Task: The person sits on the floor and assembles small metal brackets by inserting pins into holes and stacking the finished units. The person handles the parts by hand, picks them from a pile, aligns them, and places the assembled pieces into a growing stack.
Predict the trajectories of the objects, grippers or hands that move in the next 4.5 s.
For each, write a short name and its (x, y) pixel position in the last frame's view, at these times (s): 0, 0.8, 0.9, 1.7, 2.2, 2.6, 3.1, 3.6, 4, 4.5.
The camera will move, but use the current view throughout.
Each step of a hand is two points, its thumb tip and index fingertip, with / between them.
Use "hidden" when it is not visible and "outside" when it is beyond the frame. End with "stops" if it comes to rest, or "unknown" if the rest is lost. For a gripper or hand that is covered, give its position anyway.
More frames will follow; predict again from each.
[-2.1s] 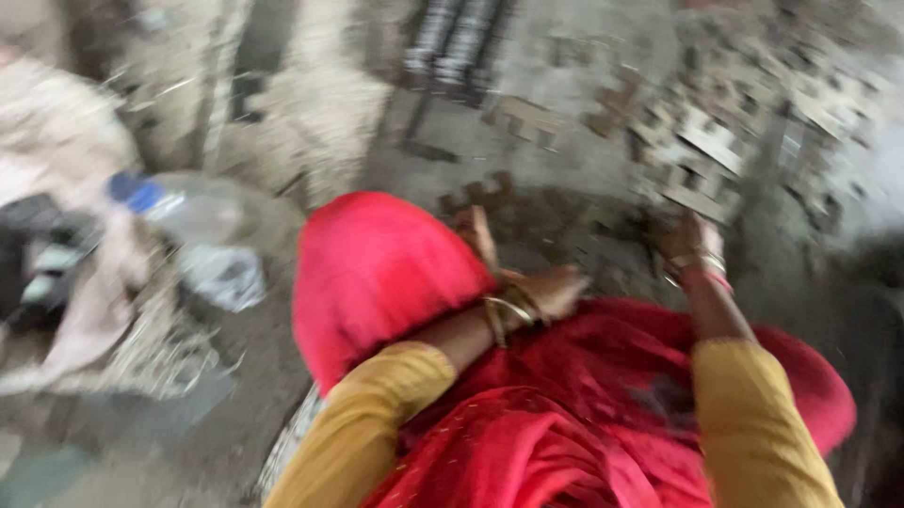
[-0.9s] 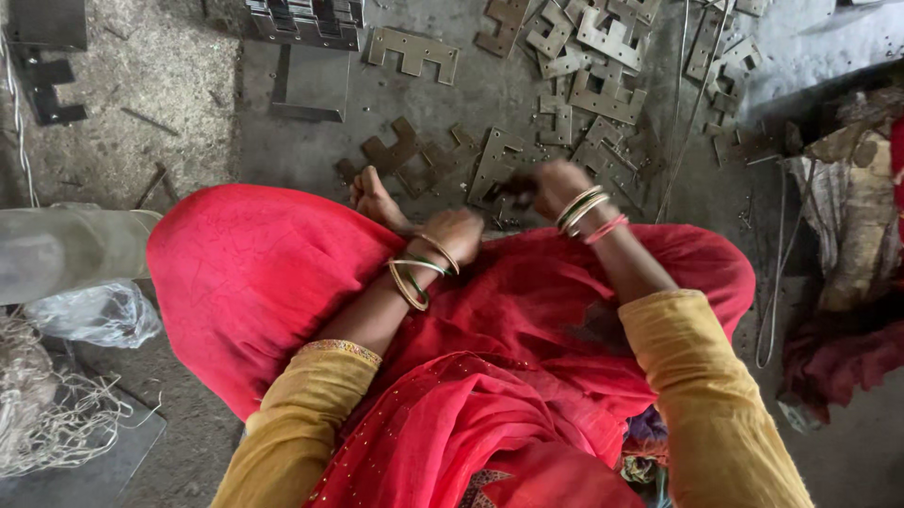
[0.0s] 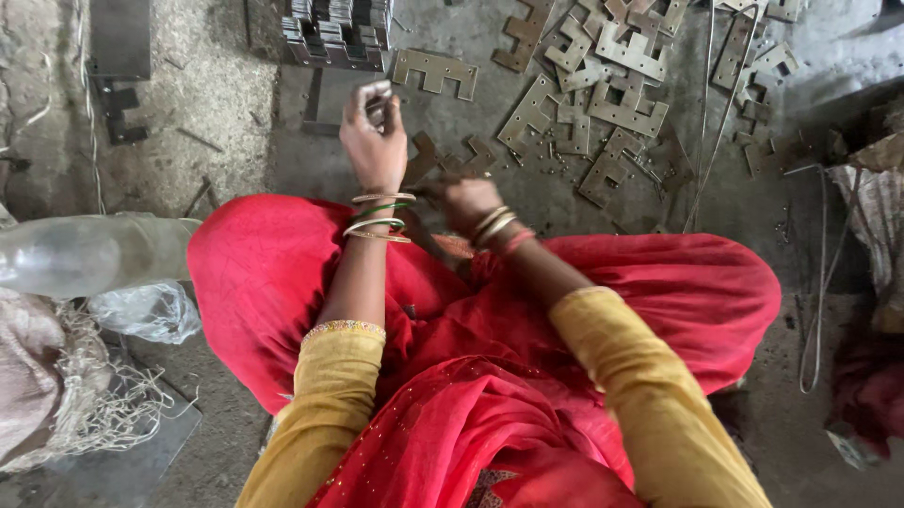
long U-shaped wire: (713, 120) (713, 120) (713, 120) (713, 120) (713, 120) (713, 120) (713, 120) (713, 120) (713, 120) (737, 129)
dark rusty E-shaped plate: (421, 158) (459, 100) (473, 99) (489, 91) (483, 79) stops
left hand: (395, 99)/(386, 91) (444, 99)/(442, 98) (460, 108)/(457, 105) (485, 116)/(481, 114) (465, 195)/(467, 183) (465, 228)/(477, 218) (474, 220)/(484, 191) (455, 118)/(444, 90) (464, 104)/(459, 91) (498, 125)/(491, 108)
right hand: (440, 202)/(424, 190) (622, 162)/(621, 142) (608, 203)/(594, 192) (627, 150)/(628, 122) (685, 142)/(716, 112) (666, 135)/(703, 99) (645, 110)/(656, 91) (700, 163)/(713, 145) (690, 215)/(712, 193) (669, 218)/(687, 210)

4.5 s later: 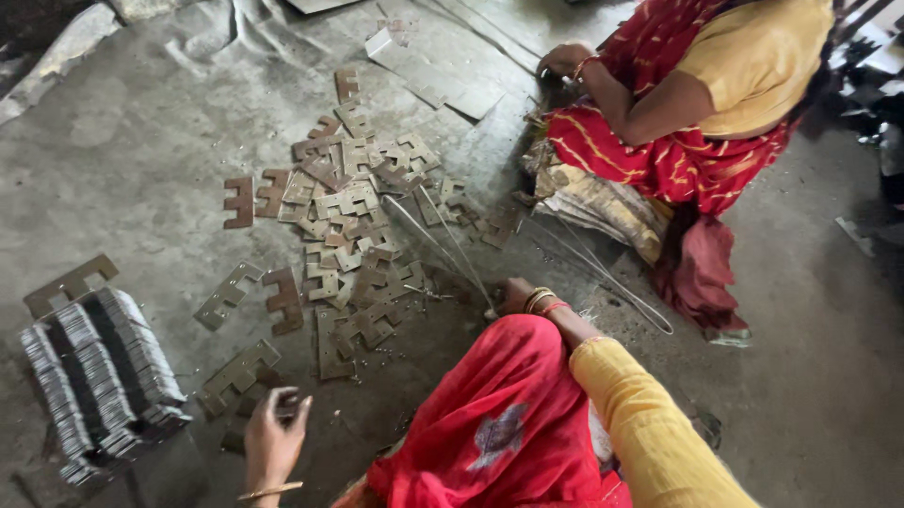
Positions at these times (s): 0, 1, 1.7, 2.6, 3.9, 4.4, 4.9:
long U-shaped wire: (449, 251) (437, 189) (545, 284) (485, 239) (405, 183) (388, 151) (347, 164)
pile of E-shaped metal plates: (356, 233) (356, 233) (356, 233) (356, 233) (331, 238) (335, 243) (333, 250)
left hand: (305, 400)/(292, 394) (324, 413)/(308, 402) (332, 423)/(317, 407) (340, 427)/(320, 404) (333, 427)/(315, 407) (341, 428)/(318, 405) (344, 431)/(325, 406)
right hand: (488, 313)/(494, 296) (503, 242)/(503, 233) (611, 344)/(610, 313) (541, 294)/(539, 252) (427, 220)/(433, 204) (421, 192)/(428, 172) (376, 201)/(379, 186)

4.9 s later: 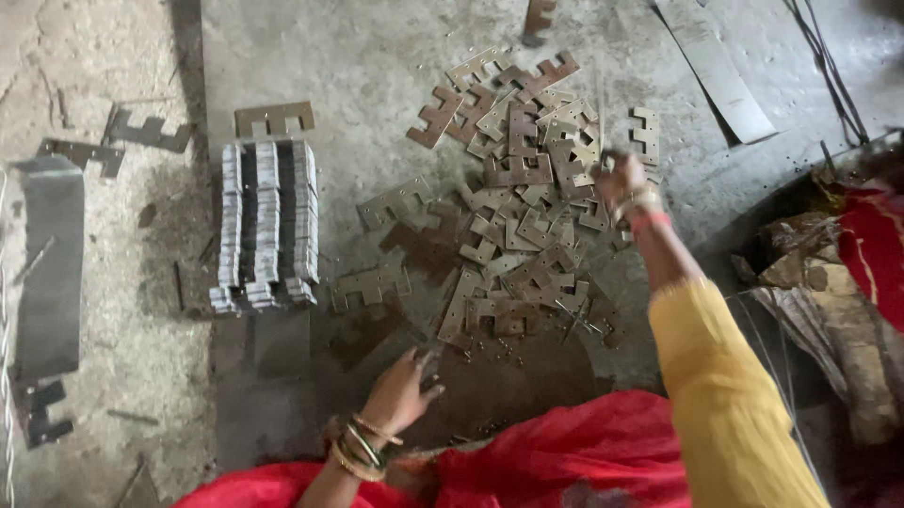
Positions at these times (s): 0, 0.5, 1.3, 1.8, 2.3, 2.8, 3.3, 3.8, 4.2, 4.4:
long U-shaped wire: (605, 120) (597, 246) (598, 277) (608, 165) (492, 138) (445, 213) (319, 157) (469, 260) (418, 324) (479, 342)
pile of E-shaped metal plates: (525, 205) (535, 238) (513, 253) (505, 237) (499, 235) (480, 248) (476, 253) (477, 251) (484, 258) (478, 263)
grey E-shaped plate: (393, 203) (393, 203) (393, 203) (393, 203) (393, 203) (393, 203) (393, 203) (358, 207) hidden hidden
left hand: (439, 389)/(433, 352) (438, 385)/(430, 346) (441, 393)/(438, 352) (442, 391)/(436, 355) (443, 382)/(437, 346) (444, 381)/(437, 341) (451, 374)/(440, 333) (428, 364)/(419, 331) (370, 361)/(359, 348) (391, 387)/(389, 369)
right hand: (590, 169)/(602, 152) (617, 307)/(627, 274) (609, 366)/(617, 328) (594, 209)/(608, 193) (532, 212)/(536, 187) (500, 262)/(491, 226) (420, 198)/(411, 168) (553, 325)/(556, 290) (534, 376)/(532, 338) (627, 405)/(614, 361)

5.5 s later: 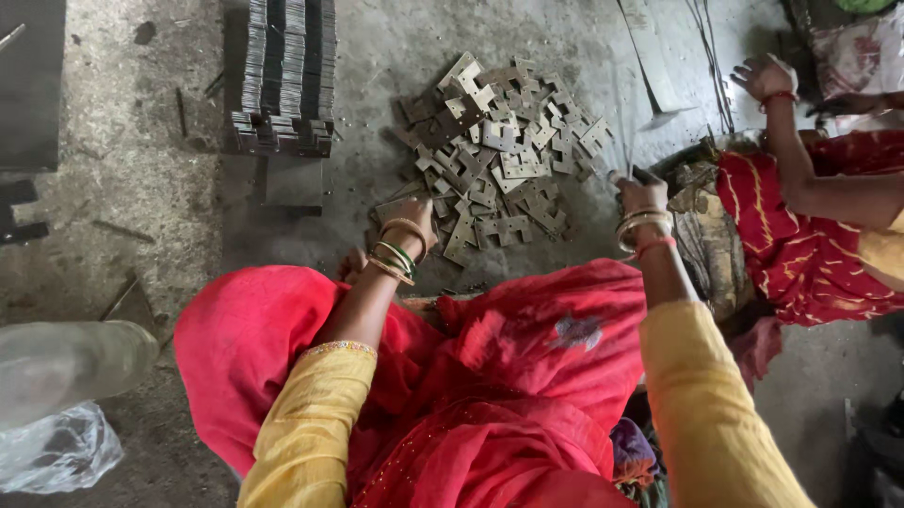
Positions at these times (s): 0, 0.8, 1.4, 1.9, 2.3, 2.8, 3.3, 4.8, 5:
long U-shaped wire: (621, 127) (648, 195) (630, 162) (631, 177) stops
left hand: (427, 230)/(424, 212) (448, 214)/(435, 187) (416, 242)/(418, 220) (414, 265)/(415, 244) (412, 236)/(415, 219) (402, 216)/(408, 203) (411, 207)/(397, 192) (436, 209)/(421, 204) (424, 193)/(421, 186)
right hand: (615, 176)/(624, 171) (641, 232)/(650, 218) (561, 229)/(573, 231) (511, 247)/(500, 227) (552, 217)/(565, 211) (532, 227)/(544, 221) (515, 227)/(514, 212) (489, 221)/(480, 205) (495, 212)/(496, 185)

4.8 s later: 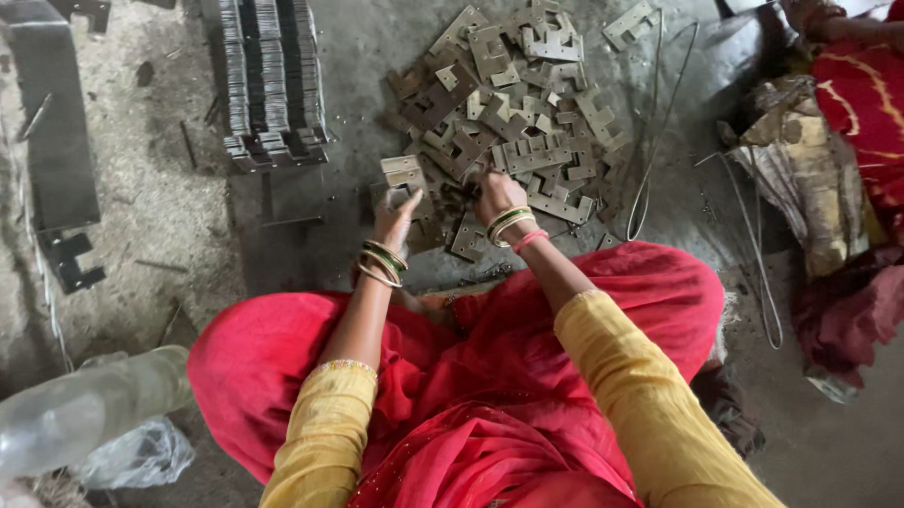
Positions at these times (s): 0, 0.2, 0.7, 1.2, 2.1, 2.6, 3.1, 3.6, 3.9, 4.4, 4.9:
small bunch of E-shaped metal plates: (410, 198) (413, 200) (428, 210) (427, 200) (438, 206) (417, 201) (416, 202) (419, 203) (404, 193) (415, 198) (424, 200)
left hand: (417, 194)/(408, 187) (396, 180)/(403, 168) (435, 199)/(407, 186) (424, 178)/(405, 187) (428, 181)/(412, 188) (408, 178)/(415, 166) (415, 186)/(393, 181) (387, 172)/(399, 164) (377, 175)/(402, 168) (390, 174)/(401, 169) (403, 180)/(408, 179)
right hand: (482, 197)/(472, 180) (478, 190)/(480, 157) (538, 180)/(523, 149) (521, 183)/(498, 158) (516, 146)/(518, 108) (497, 152)/(502, 139) (498, 151)/(484, 118) (488, 164)/(454, 137) (471, 164)/(451, 136) (562, 144)/(578, 132) (577, 150)/(584, 137)

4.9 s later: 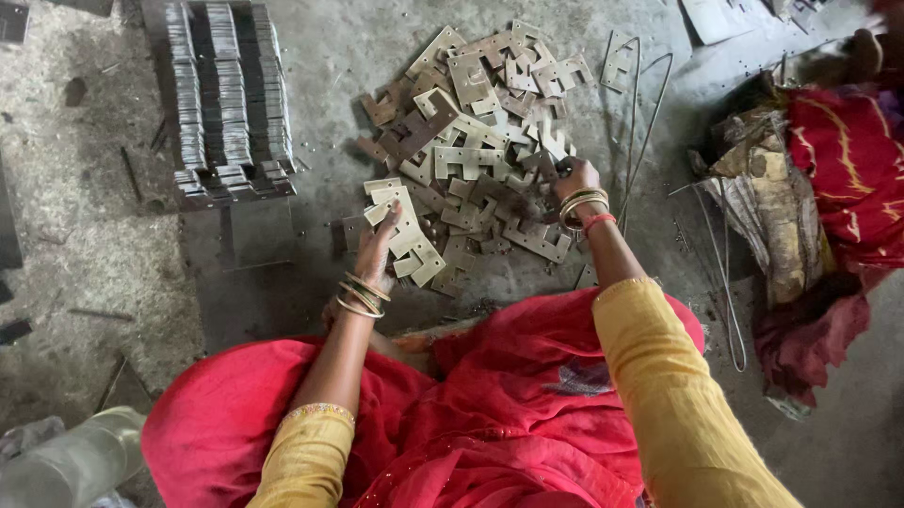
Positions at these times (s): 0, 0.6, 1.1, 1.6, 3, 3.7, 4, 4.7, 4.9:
small bunch of E-shaped metal plates: (405, 230) (415, 235) (426, 238) (414, 236) (409, 230) (414, 239) (408, 215) (412, 232) (416, 226)
left hand: (386, 211)/(387, 206) (399, 215)/(396, 210) (403, 205)/(410, 196) (404, 209)/(408, 190) (396, 217)/(397, 216) (404, 226)/(406, 215) (402, 212)/(405, 202) (389, 210)/(397, 199) (391, 206)/(405, 197)
right hand: (553, 177)/(559, 164) (508, 222)/(513, 198) (523, 211)/(530, 184) (531, 220)/(536, 215) (572, 176)/(572, 166) (553, 172)/(569, 152) (536, 173)/(539, 155) (538, 150)/(549, 147) (504, 165)/(511, 145)

